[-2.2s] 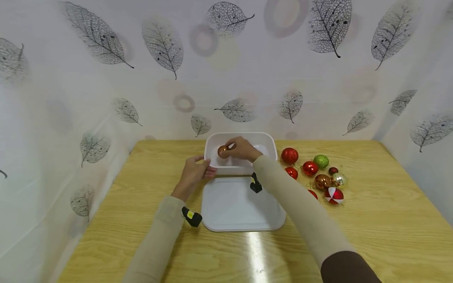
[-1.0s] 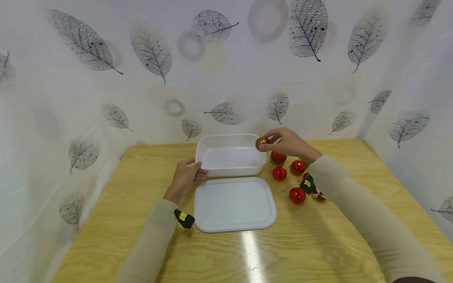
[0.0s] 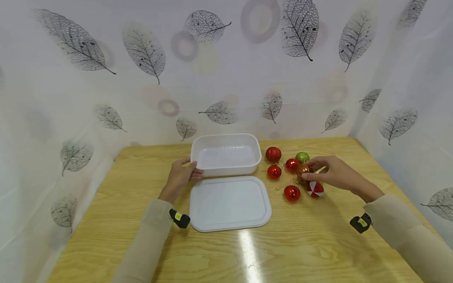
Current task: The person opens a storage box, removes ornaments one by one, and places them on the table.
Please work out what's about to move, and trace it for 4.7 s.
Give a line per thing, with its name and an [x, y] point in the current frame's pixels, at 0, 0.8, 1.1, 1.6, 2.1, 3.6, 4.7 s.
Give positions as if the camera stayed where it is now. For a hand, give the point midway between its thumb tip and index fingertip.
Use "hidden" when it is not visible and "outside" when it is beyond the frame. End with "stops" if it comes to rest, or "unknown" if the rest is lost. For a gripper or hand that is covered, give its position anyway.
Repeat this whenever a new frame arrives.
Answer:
copper ball ornament: [304, 171] [310, 196] [309, 201] [308, 201] [312, 204] stops
left hand: [195, 161] [194, 161] [194, 161] [193, 161] [176, 166] [182, 201] [182, 201]
right hand: [302, 173] [311, 199] [309, 202] [309, 203] [328, 188] [329, 194] [328, 195]

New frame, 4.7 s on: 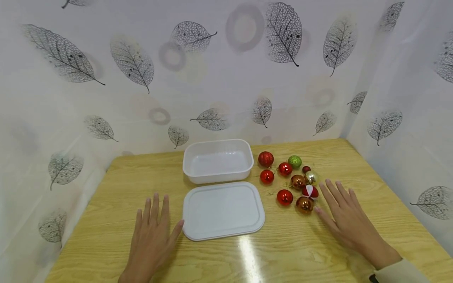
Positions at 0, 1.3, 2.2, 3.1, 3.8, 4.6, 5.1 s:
copper ball ornament: [304, 205] [304, 205] [304, 205] [304, 205] [304, 205] [239, 179] [193, 160]
copper ball ornament: [298, 182] [302, 181] [307, 190] [243, 142] [168, 148] stops
red and white ball ornament: [309, 193] [311, 190] hidden [258, 167] [196, 157] stops
shiny red ball ornament: [285, 197] [285, 197] [285, 197] [285, 197] [285, 197] [267, 176] [179, 154]
left hand: [173, 209] [209, 142] [191, 136] [164, 130] [164, 131] [172, 134] [167, 131]
right hand: [319, 197] [303, 180] [313, 186] [258, 143] [218, 142] [265, 178] [195, 151]

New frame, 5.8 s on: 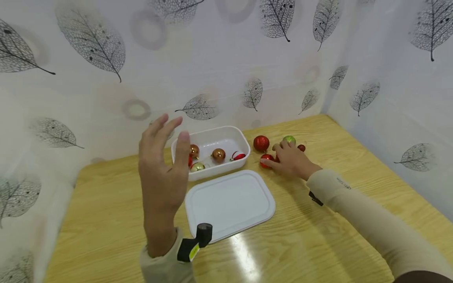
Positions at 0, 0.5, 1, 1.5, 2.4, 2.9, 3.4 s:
shiny red ball ornament: [267, 160] [263, 161] [237, 163] [210, 164] stops
shiny red ball ornament: [279, 156] [258, 156] [237, 155] [216, 155] stops
large ribbed red ornament: [261, 143] [261, 143] [261, 143] [261, 143] [222, 131] [198, 157] [198, 157]
small dark red ornament: [302, 148] [302, 148] [302, 148] [302, 148] [302, 148] [302, 148] [279, 141]
left hand: [182, 127] [179, 127] [172, 127] [179, 127] stops
right hand: [268, 156] [259, 159] unknown

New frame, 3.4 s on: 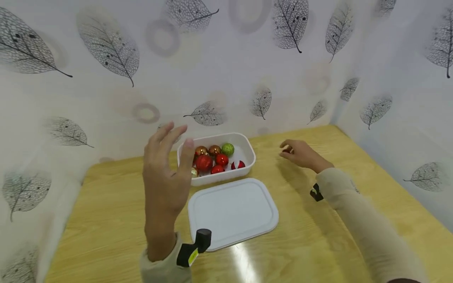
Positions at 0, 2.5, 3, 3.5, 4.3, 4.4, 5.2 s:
small dark red ornament: [287, 151] [247, 151] [247, 151] [247, 151] hidden hidden hidden
white plastic box lid: [232, 213] [232, 213] [232, 213] [235, 214] [230, 177] [224, 162] [214, 156]
right hand: [275, 152] [288, 151] [278, 158] [274, 199] [276, 163] [267, 151] [242, 146]

